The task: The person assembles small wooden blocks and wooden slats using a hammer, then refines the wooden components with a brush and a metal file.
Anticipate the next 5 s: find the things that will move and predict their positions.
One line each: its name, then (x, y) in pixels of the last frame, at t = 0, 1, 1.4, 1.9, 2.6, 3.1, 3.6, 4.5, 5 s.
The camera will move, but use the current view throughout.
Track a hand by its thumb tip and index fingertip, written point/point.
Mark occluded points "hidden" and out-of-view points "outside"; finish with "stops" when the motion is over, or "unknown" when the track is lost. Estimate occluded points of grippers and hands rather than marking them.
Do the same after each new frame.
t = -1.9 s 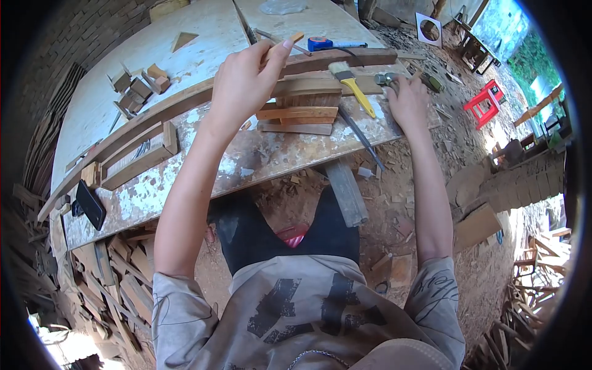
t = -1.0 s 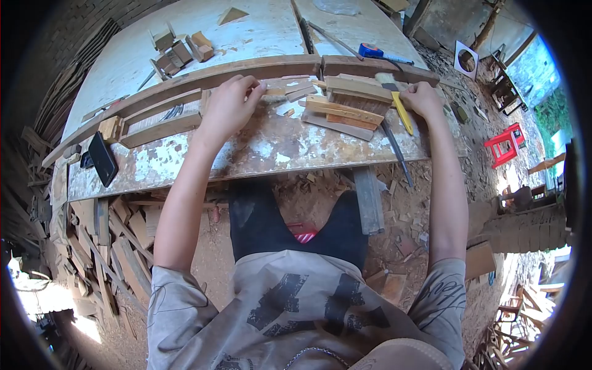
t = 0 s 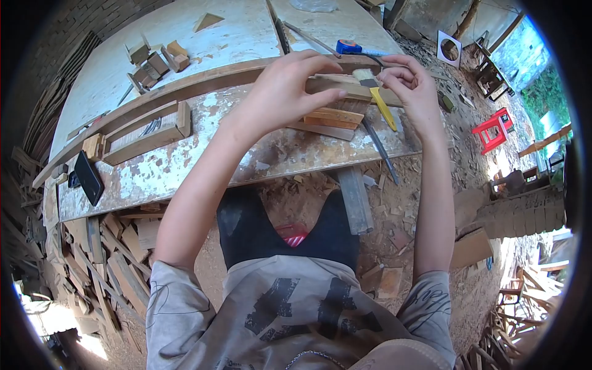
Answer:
small metal nail: (378, 78) (363, 83) (361, 86) (362, 87) (361, 87) (350, 85) (362, 88) stops
assembly of wooden blocks and slats: (335, 105) (341, 106) (344, 100) (345, 97) (344, 97) (341, 98) (345, 93) (340, 100) (341, 101)
left hand: (345, 95)/(337, 69) (350, 99)/(348, 81) (348, 99)/(346, 79) (347, 100)/(348, 79) (347, 100)/(347, 79) (347, 100)/(348, 79) (349, 101)/(347, 75) (336, 107)/(338, 74) (340, 105)/(342, 78)
right hand: (382, 76)/(381, 63) (369, 87)/(369, 78) (366, 88)/(366, 77) (366, 91)/(369, 81) (366, 90)/(368, 81) (357, 93)/(357, 84) (366, 92)/(371, 81) (368, 93)/(374, 82) (371, 93)/(373, 82)

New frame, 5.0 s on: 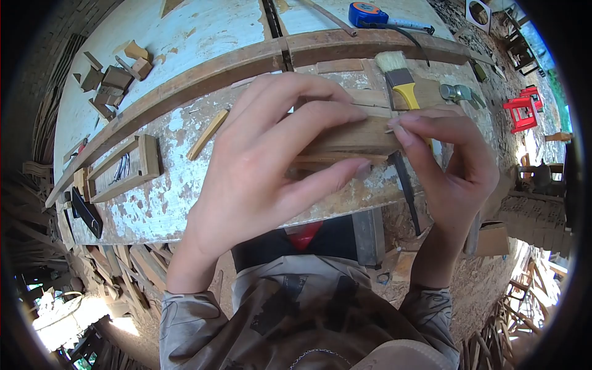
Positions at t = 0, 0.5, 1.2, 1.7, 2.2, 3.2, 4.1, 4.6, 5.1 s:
claw hammer with wooden handle: (462, 96) (462, 96) (462, 96) (462, 96) (462, 96) (473, 158) (550, 221) (499, 180) (511, 178)
small metal nail: (389, 130) (407, 134) (402, 146) (401, 143) stops
assembly of wooden blocks and slats: (350, 143) (374, 156) (359, 176) stops
left hand: (344, 167)/(350, 116) (386, 152)/(390, 121) (391, 151)/(386, 130) (388, 144)/(381, 125) (392, 149)/(378, 128) (390, 146)/(379, 126) (390, 148)/(380, 123) stops
right hand: (404, 135)/(413, 124) (414, 149)/(424, 141) (412, 176)/(415, 150) (415, 175)/(411, 147) (505, 196)/(522, 170) (474, 198)/(467, 199) (509, 248)/(510, 220) (477, 265)/(505, 227) (489, 265)/(518, 225)

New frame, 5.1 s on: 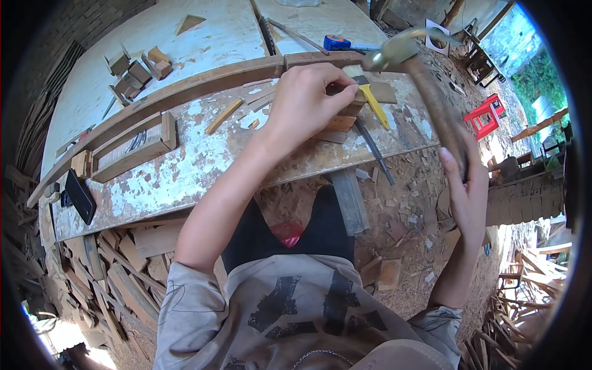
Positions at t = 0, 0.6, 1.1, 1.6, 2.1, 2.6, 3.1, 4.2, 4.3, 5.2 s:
claw hammer with wooden handle: (431, 95) (419, 105) (421, 106) (419, 107) (423, 105) (417, 106) (421, 109) (434, 94) (418, 103) (424, 108)

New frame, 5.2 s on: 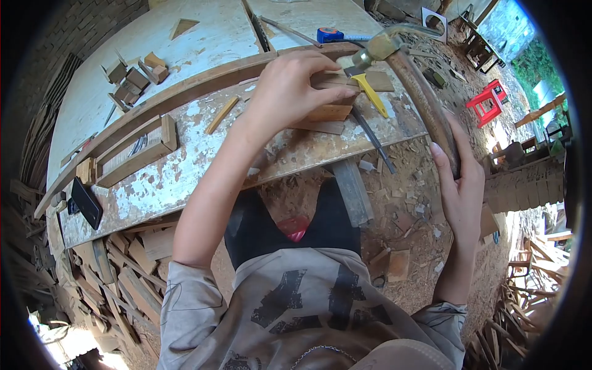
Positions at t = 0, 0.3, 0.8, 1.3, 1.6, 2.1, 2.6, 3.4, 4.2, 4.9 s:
claw hammer with wooden handle: (418, 92) (410, 98) (413, 97) (503, 78) (411, 93) (405, 97) (431, 72) (508, 55) (427, 71) (497, 56)
assembly of wooden blocks and slats: (328, 102) (327, 102) (330, 102) (328, 103) (328, 103) (325, 104) (319, 103) stops
right hand: (437, 145)/(447, 110) (429, 147)/(438, 112) (431, 147)/(439, 113) (485, 128)/(500, 108) (435, 145)/(444, 110) (437, 139)/(449, 105) (452, 116)/(464, 89) (495, 92)/(509, 71) (452, 117)/(460, 86) (486, 87)/(494, 72)

